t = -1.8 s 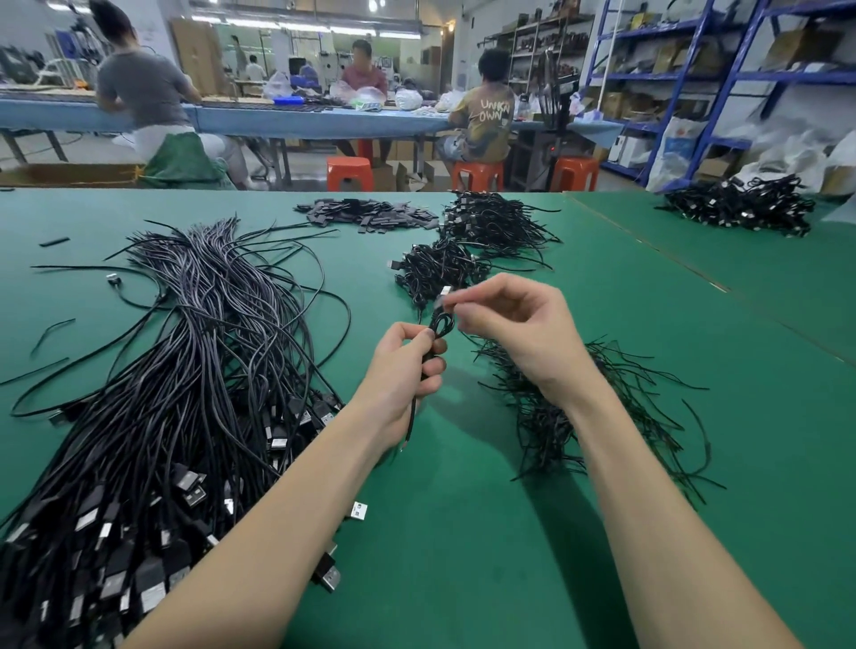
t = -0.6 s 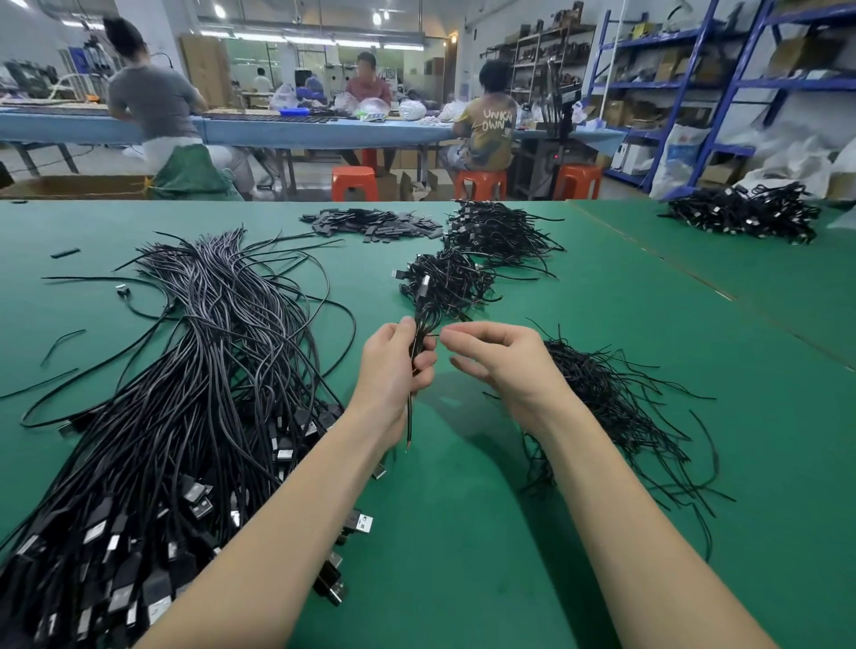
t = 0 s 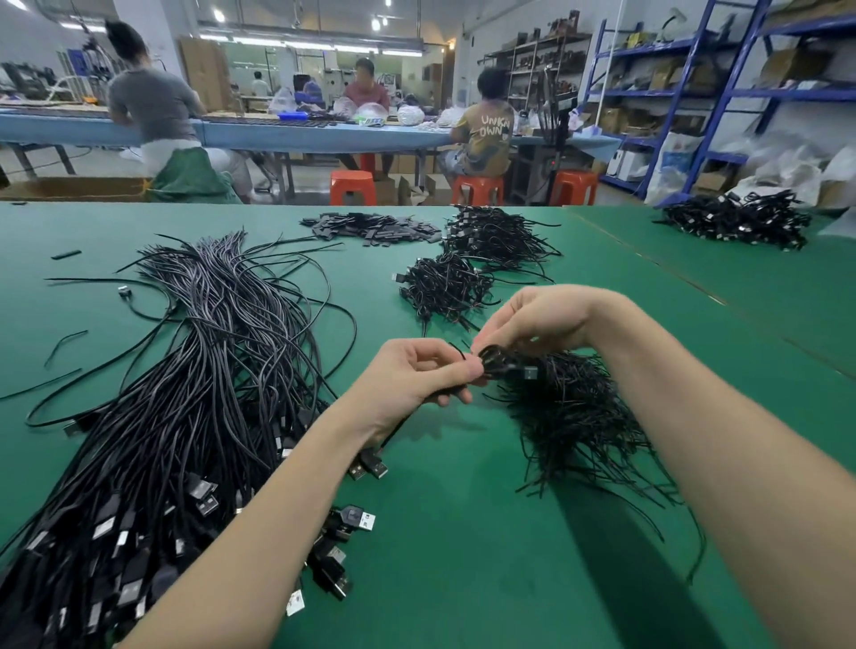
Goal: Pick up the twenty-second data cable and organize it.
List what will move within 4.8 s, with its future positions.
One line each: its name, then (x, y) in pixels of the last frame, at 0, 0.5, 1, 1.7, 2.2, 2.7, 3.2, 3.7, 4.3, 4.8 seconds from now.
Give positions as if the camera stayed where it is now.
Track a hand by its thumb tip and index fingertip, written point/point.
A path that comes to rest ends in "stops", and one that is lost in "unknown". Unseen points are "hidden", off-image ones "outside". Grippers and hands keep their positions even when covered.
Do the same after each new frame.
black USB data cable: (487, 363) (455, 365) (429, 360) (427, 355) (435, 348) (432, 341) (439, 342) (440, 341) (430, 338) (392, 290)
black twist tie: (460, 352) (453, 350) (446, 349) (454, 335) (445, 332) (447, 330) (451, 341) (451, 338) (440, 335) hidden
left hand: (482, 368)/(472, 374) (470, 372)/(465, 374) (448, 367)/(445, 357) (452, 355)/(453, 346) (443, 331)/(441, 326) (443, 332)/(440, 322) (446, 336)/(444, 322) (445, 335)/(445, 322) (436, 333)/(433, 321) (395, 293)/(389, 288)
right hand: (484, 357)/(472, 358) (462, 338)/(448, 344) (447, 362)/(451, 363) (450, 337)/(456, 352) (449, 329)/(455, 340) (458, 347)/(455, 323) (450, 347)/(448, 349) (450, 346)/(451, 350) (450, 340)/(448, 343) (419, 362)/(401, 391)

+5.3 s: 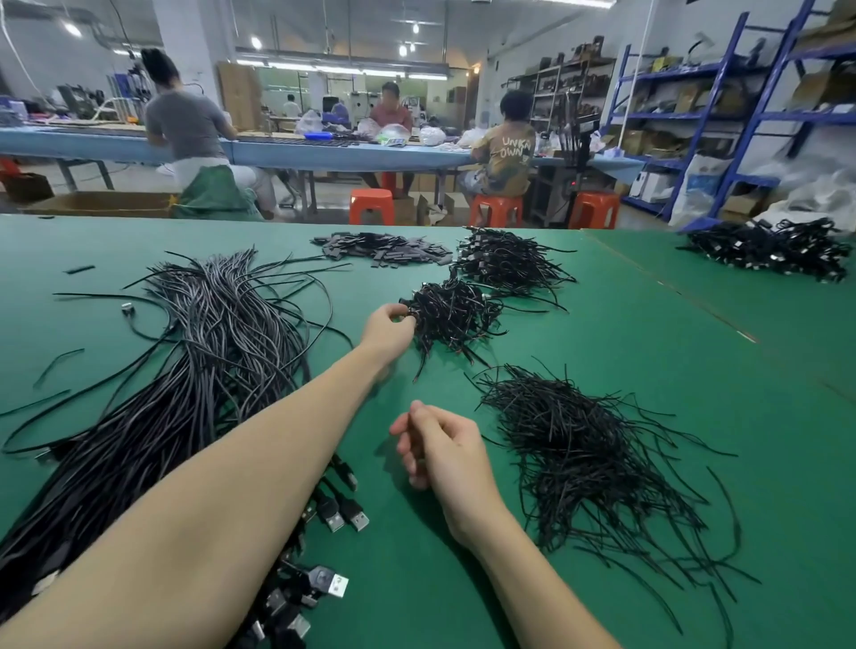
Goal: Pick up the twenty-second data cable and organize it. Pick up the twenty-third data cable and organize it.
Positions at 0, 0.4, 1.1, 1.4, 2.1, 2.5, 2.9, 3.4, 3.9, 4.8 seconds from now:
black USB data cable: hidden hidden (424, 402) (459, 397) (452, 410) (421, 390) (388, 400) (357, 375) (363, 357) (382, 377)
left hand: (412, 320)/(410, 313) (410, 372)/(416, 387) (434, 402)/(420, 449) (477, 360)/(478, 407) (364, 309)/(374, 317) (396, 332)/(446, 342) (408, 356)/(449, 397) (344, 298)/(402, 295) (395, 342)/(427, 354) (366, 319)/(415, 324)
right hand: (413, 403)/(392, 436) (421, 404)/(400, 433) (444, 387)/(436, 409) (497, 345)/(418, 377) (469, 411)/(462, 409) (421, 388)/(413, 383) (438, 377)/(462, 378) (418, 490)/(402, 475) (424, 341)/(418, 402) (388, 410)/(383, 447)

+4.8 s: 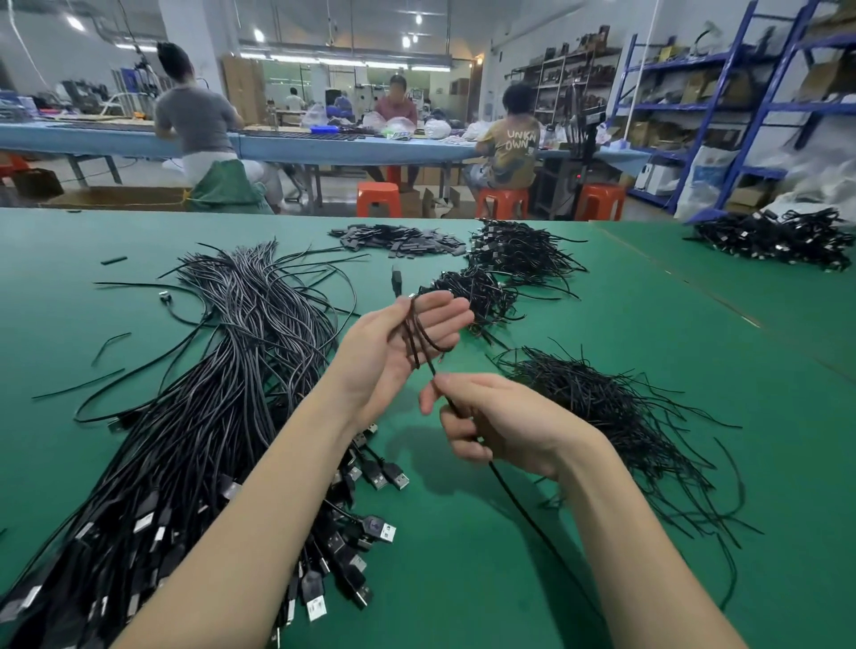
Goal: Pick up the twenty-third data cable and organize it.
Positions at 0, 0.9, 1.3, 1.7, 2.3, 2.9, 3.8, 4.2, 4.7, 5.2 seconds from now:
black USB data cable: (423, 351) (412, 335) (433, 340) (452, 353) (458, 353) (470, 354) (457, 367) (459, 368) (456, 371) (463, 365)
black twist tie: hidden hidden hidden hidden hidden hidden hidden hidden (531, 340) (480, 328)
left hand: (406, 299)/(450, 304) (404, 304)/(442, 299) (411, 298)/(407, 320) (437, 302)/(451, 340) (453, 348)/(457, 365) (457, 347)/(460, 350) (452, 361)/(452, 356) (455, 359)/(453, 355) (451, 365)/(450, 359) (455, 360)/(458, 357)
right hand: (429, 379)/(426, 411) (426, 396)/(417, 393) (449, 358)/(448, 355) (466, 336)/(466, 340) (464, 353)/(471, 356) (499, 319)/(499, 328) (547, 419)/(531, 414) (553, 426)/(539, 421) (524, 345)/(522, 345) (491, 333)/(494, 321)

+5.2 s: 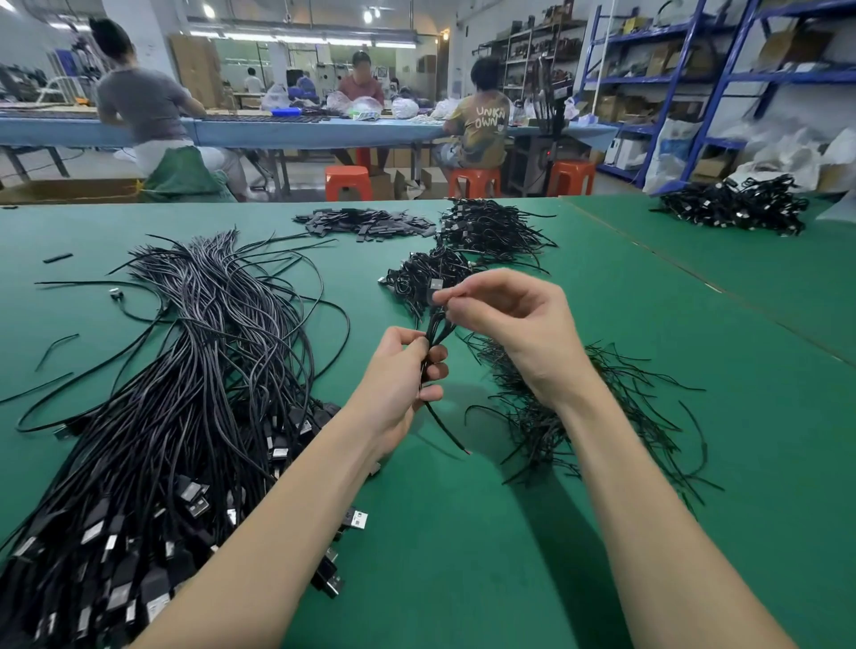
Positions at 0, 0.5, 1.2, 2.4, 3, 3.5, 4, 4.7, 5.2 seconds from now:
black USB data cable: (431, 347) (425, 345) (468, 348) (416, 348) (406, 329) (401, 325) (406, 331) (400, 325) (397, 323)
black twist tie: (443, 306) (431, 329) (441, 333) hidden (418, 314) (411, 316) (422, 321) (413, 317) (413, 316)
left hand: (422, 342)/(424, 338) (420, 332)/(422, 341) (461, 348)/(442, 362) (433, 347)/(429, 342) (410, 320)/(407, 304) (406, 314)/(405, 303) (415, 317)/(415, 309) (414, 312)/(409, 308) (405, 309)/(403, 306)
right hand: (454, 311)/(456, 298) (443, 335)/(444, 330) (462, 347)/(456, 348) (436, 333)/(438, 345) (420, 319)/(420, 327) (429, 320)/(435, 289) (418, 322)/(420, 316) (415, 324)/(417, 317) (420, 332)/(425, 308)

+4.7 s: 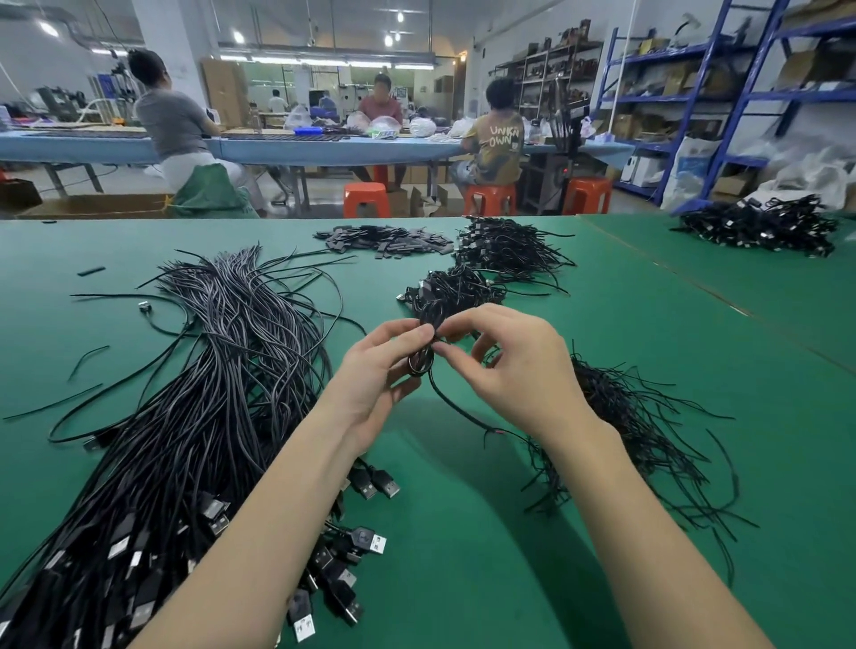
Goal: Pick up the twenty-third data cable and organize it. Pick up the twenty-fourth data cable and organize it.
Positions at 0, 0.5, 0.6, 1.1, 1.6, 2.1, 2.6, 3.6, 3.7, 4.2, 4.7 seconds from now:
black USB data cable: (423, 347) (419, 345) (421, 346) (421, 351) (419, 356) (421, 357) (395, 332) hidden hidden hidden hidden
black twist tie: (436, 339) (435, 338) (439, 339) (438, 342) (431, 353) (435, 357) hidden hidden hidden hidden hidden
left hand: (437, 334)/(432, 329) (428, 330)/(426, 327) (432, 331)/(430, 329) (434, 333)/(428, 330) (432, 346)/(423, 342) (432, 349)/(425, 340) (399, 319)/(399, 321) (412, 323)/(411, 330) (413, 333)/(418, 348) (385, 323)/(399, 347) (414, 334)/(439, 379)
right hand: (437, 345)/(440, 338) (442, 353)/(447, 330) (442, 348)/(447, 339) (439, 350)/(441, 358) (437, 361)/(441, 373) (438, 363)/(436, 372) (465, 350)/(443, 379) (428, 366)/(423, 407) (430, 366)/(424, 407) (354, 430)/(353, 408) (456, 366)/(447, 386)

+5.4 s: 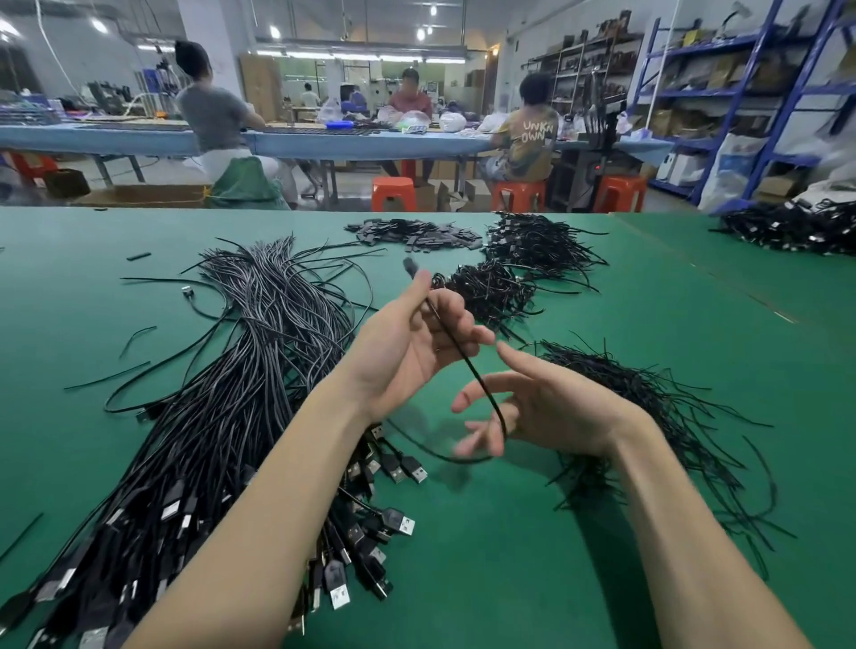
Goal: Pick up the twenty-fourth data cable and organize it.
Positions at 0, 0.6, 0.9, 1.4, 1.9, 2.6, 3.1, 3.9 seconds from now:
black USB data cable: (481, 385) (447, 367) (494, 352) (461, 363) (455, 321) (467, 362) (400, 323) (419, 339)
left hand: (433, 272)/(464, 311) (470, 302)/(511, 374) (456, 298)/(467, 361) (412, 271)/(477, 287) (381, 258)/(426, 243) (458, 324)/(489, 382) (377, 264)/(437, 261) (411, 297)/(449, 313)
right hand: (483, 351)/(453, 420) (510, 315)/(499, 314) (477, 324)/(477, 326) (466, 373)/(473, 405) (507, 365)/(499, 394) (511, 315)/(507, 309) (466, 440)/(454, 420) (443, 393)/(429, 401)

